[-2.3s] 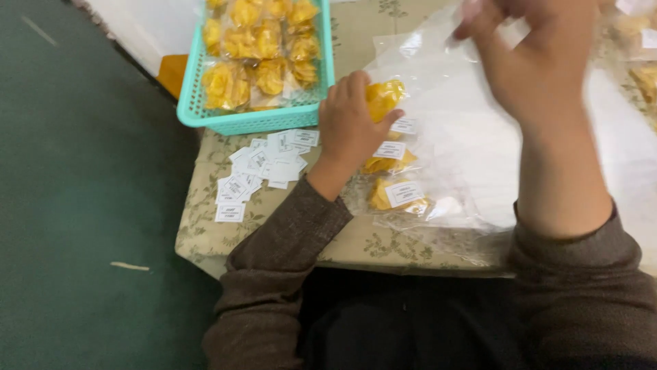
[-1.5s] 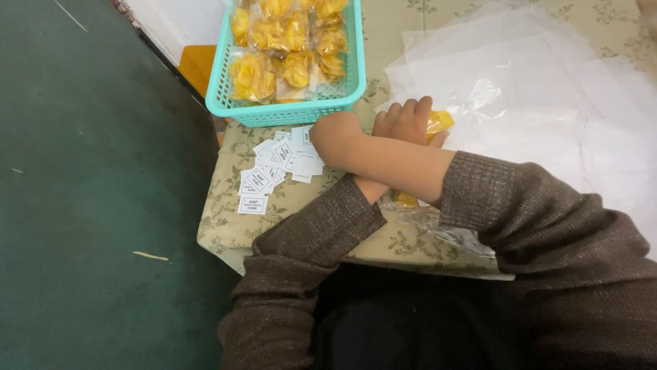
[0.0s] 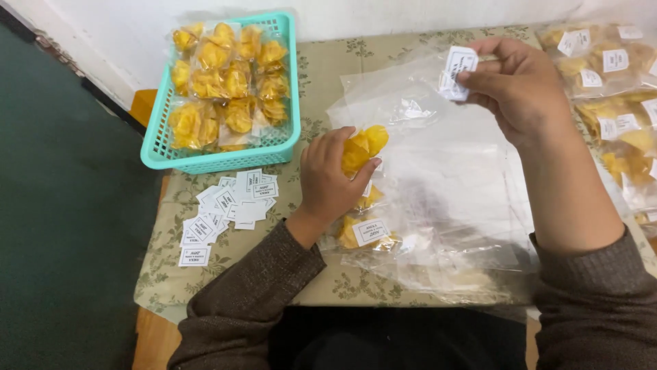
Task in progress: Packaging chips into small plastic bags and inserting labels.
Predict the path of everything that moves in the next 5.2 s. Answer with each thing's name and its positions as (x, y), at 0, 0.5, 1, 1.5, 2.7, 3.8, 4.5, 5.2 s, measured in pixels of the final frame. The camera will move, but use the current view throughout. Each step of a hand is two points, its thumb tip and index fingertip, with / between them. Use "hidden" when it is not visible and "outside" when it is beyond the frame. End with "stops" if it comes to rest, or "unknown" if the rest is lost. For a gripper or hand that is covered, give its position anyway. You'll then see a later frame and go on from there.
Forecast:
small clear bag of yellow chips: (364, 147) (362, 149) (368, 149) (364, 152) (368, 160) (370, 157) (368, 163) (369, 178)
white printed paper label: (458, 73) (446, 103) (407, 130) (394, 132) (392, 143) (388, 149) (384, 157) (372, 179)
left hand: (378, 160)/(353, 132) (375, 159)/(353, 135) (379, 165)/(359, 135) (377, 168)/(356, 138) (367, 154)/(361, 142) (366, 151)/(360, 142) (365, 163)/(369, 143) (370, 160)/(380, 162)
right hand: (458, 80)/(464, 55) (446, 87)/(449, 91) (430, 122)/(418, 127) (405, 123)/(399, 121) (387, 142)/(385, 140) (392, 143)/(390, 139) (385, 140)/(386, 137) (530, 34)/(527, 34)

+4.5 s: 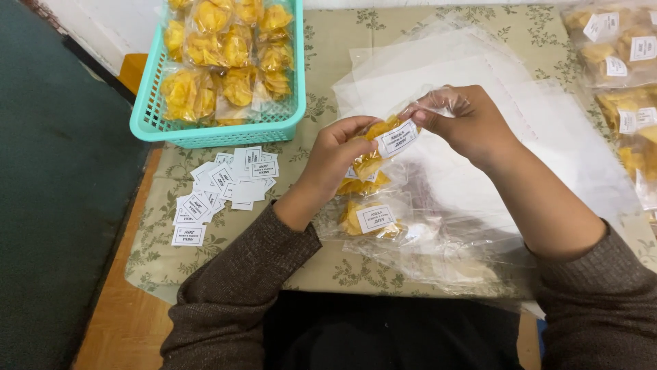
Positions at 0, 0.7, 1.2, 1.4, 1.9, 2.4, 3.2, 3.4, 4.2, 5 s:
small clear bag of yellow chips: (380, 144) (384, 160) (379, 162) (384, 166) (393, 163) (398, 129) (413, 129) (489, 102) (613, 73) (604, 149)
white printed paper label: (397, 139) (387, 161) (381, 165) (388, 168) (397, 163) (407, 129) (426, 128) (513, 99) (646, 72) (634, 143)
large clear plastic bag holding labeled chip packets: (421, 193) (421, 193) (421, 193) (421, 193) (421, 193) (421, 193) (421, 193) (421, 193) (437, 192) (473, 184)
left hand: (377, 144)/(382, 122) (383, 140)/(394, 144) (373, 129)/(387, 126) (370, 130)/(386, 146) (371, 131)/(383, 116) (388, 146)/(384, 112) (386, 129)/(368, 94) (412, 98)/(396, 65) (515, 160)/(538, 151) (551, 102)/(560, 108)
right hand: (401, 119)/(401, 117) (589, 2)/(578, 4) (416, 112)/(422, 112) (430, 95)/(443, 72) (396, 147)/(392, 121) (421, 102)/(414, 87) (438, 112)/(427, 93) (523, 88)/(516, 67) (640, 77)/(629, 78) (621, 123)/(608, 112)

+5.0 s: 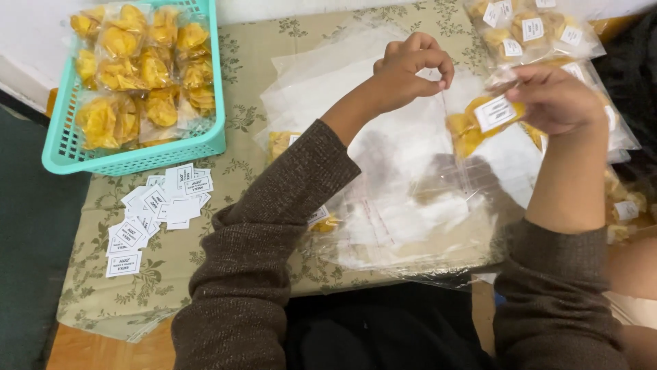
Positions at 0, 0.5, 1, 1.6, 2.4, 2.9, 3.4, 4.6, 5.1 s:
small clear bag of yellow chips: (485, 121) (482, 137) (424, 158) (373, 196) (357, 218) stops
white printed paper label: (495, 113) (493, 128) (430, 147) (378, 187) (354, 215) stops
small clear bag of yellow chips: (107, 121) (107, 121) (107, 121) (107, 121) (107, 121) (107, 121) (107, 121) (267, 124) (273, 132)
large clear plastic bag holding labeled chip packets: (390, 170) (389, 169) (387, 169) (376, 181) (350, 187) stops
left hand: (439, 86)/(445, 90) (434, 79)/(442, 83) (436, 77)/(442, 80) (434, 78)/(449, 60) (352, 226)/(357, 179) (350, 206)/(331, 154) (306, 164)/(300, 139) (224, 143)/(256, 94) (272, 155)/(261, 109)
right hand: (508, 97)/(495, 89) (502, 110)/(489, 98) (444, 131)/(437, 131) (395, 170)/(385, 172) (411, 214)/(389, 228) (507, 56)/(492, 54) (129, 137)/(148, 137) (293, 150)/(274, 147) (347, 84)/(330, 106)

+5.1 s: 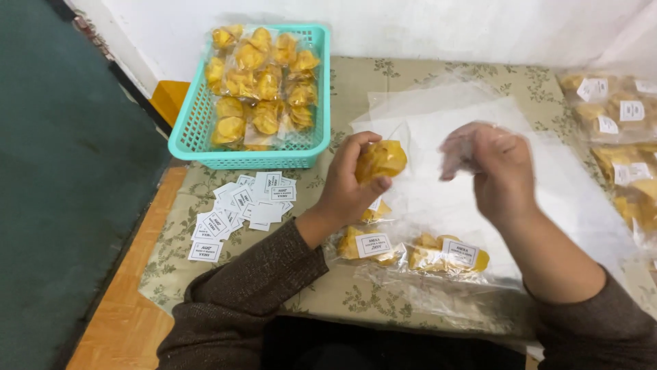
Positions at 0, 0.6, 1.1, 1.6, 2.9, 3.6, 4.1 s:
small clear bag of yellow chips: (381, 161) (393, 163) (383, 163) (382, 166) (396, 177) (380, 158) (379, 159)
white printed paper label: hidden hidden hidden hidden hidden (477, 108) (460, 121)
left hand: (390, 183)/(378, 139) (391, 173)/(378, 145) (386, 176)/(375, 148) (391, 178)/(377, 147) (395, 181)/(381, 158) (388, 169)/(368, 141) (390, 171)/(370, 142)
right hand: (482, 135)/(447, 149) (512, 112)/(519, 116) (490, 138)/(469, 126) (484, 155)/(455, 140) (292, 187)/(295, 190) (470, 122)/(487, 94) (490, 94)/(481, 119)

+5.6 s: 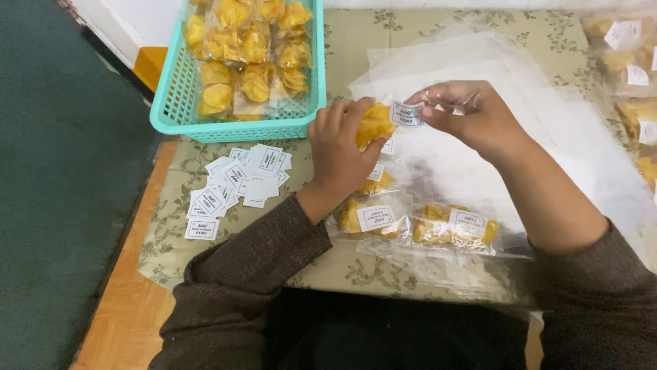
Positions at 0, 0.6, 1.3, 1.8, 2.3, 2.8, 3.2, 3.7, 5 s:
small clear bag of yellow chips: (376, 123) (385, 128) (393, 132) (389, 128) (391, 131) (388, 154) (392, 159) (419, 115) (612, 94)
white printed paper label: (408, 113) (414, 112) (409, 124) (403, 120) (403, 126) (396, 145) (402, 154) (435, 115) (641, 104)
large clear plastic bag holding labeled chip packets: (436, 190) (436, 190) (436, 190) (436, 190) (436, 190) (436, 190) (436, 190) (436, 190) (452, 189)
left hand: (382, 137)/(369, 103) (384, 144)/(378, 97) (401, 141)/(388, 126) (390, 129)/(387, 111) (391, 127)/(385, 109) (380, 118)/(389, 126) (391, 133)/(398, 133) (389, 131)/(395, 108) (519, 157)/(526, 170)
right hand: (414, 115)/(409, 103) (426, 115)/(421, 94) (428, 105)/(413, 105) (585, 3)/(591, 28) (443, 92)/(444, 97) (425, 103)/(434, 110) (384, 163)/(381, 115) (438, 93)/(432, 84) (637, 99)/(641, 102)

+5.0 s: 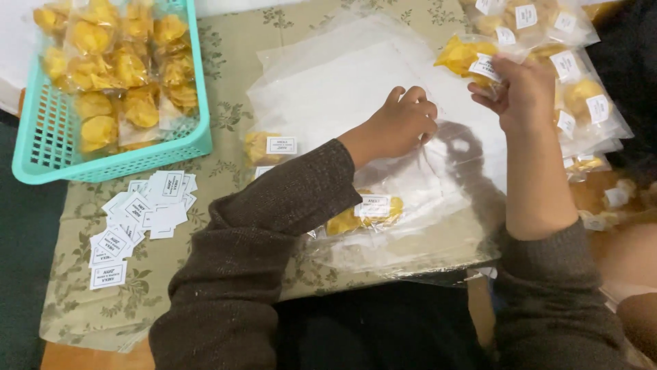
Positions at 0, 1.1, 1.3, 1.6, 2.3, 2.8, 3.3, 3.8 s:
small clear bag of yellow chips: (470, 60) (387, 152) (373, 159) (422, 120) (364, 162) (349, 174) stops
white printed paper label: (487, 67) (413, 142) (390, 153) (431, 120) (367, 155) (357, 175) (347, 175) (347, 175)
large clear plastic bag holding labeled chip packets: (364, 175) (361, 175) (354, 175) (358, 170) (358, 176) (353, 181) stops
left hand: (411, 133)/(418, 143) (434, 116)/(437, 118) (427, 106)/(429, 110) (428, 108)/(427, 104) (427, 122)/(436, 101) (334, 216)/(334, 168) (344, 217)/(338, 163) (319, 203)/(315, 161)
right hand: (490, 61)/(496, 63) (420, 130)/(417, 128) (407, 150)/(412, 154) (440, 104)/(435, 101) (394, 138)/(399, 131) (363, 171)/(365, 159) (425, 104)/(430, 84) (265, 96)/(272, 94)

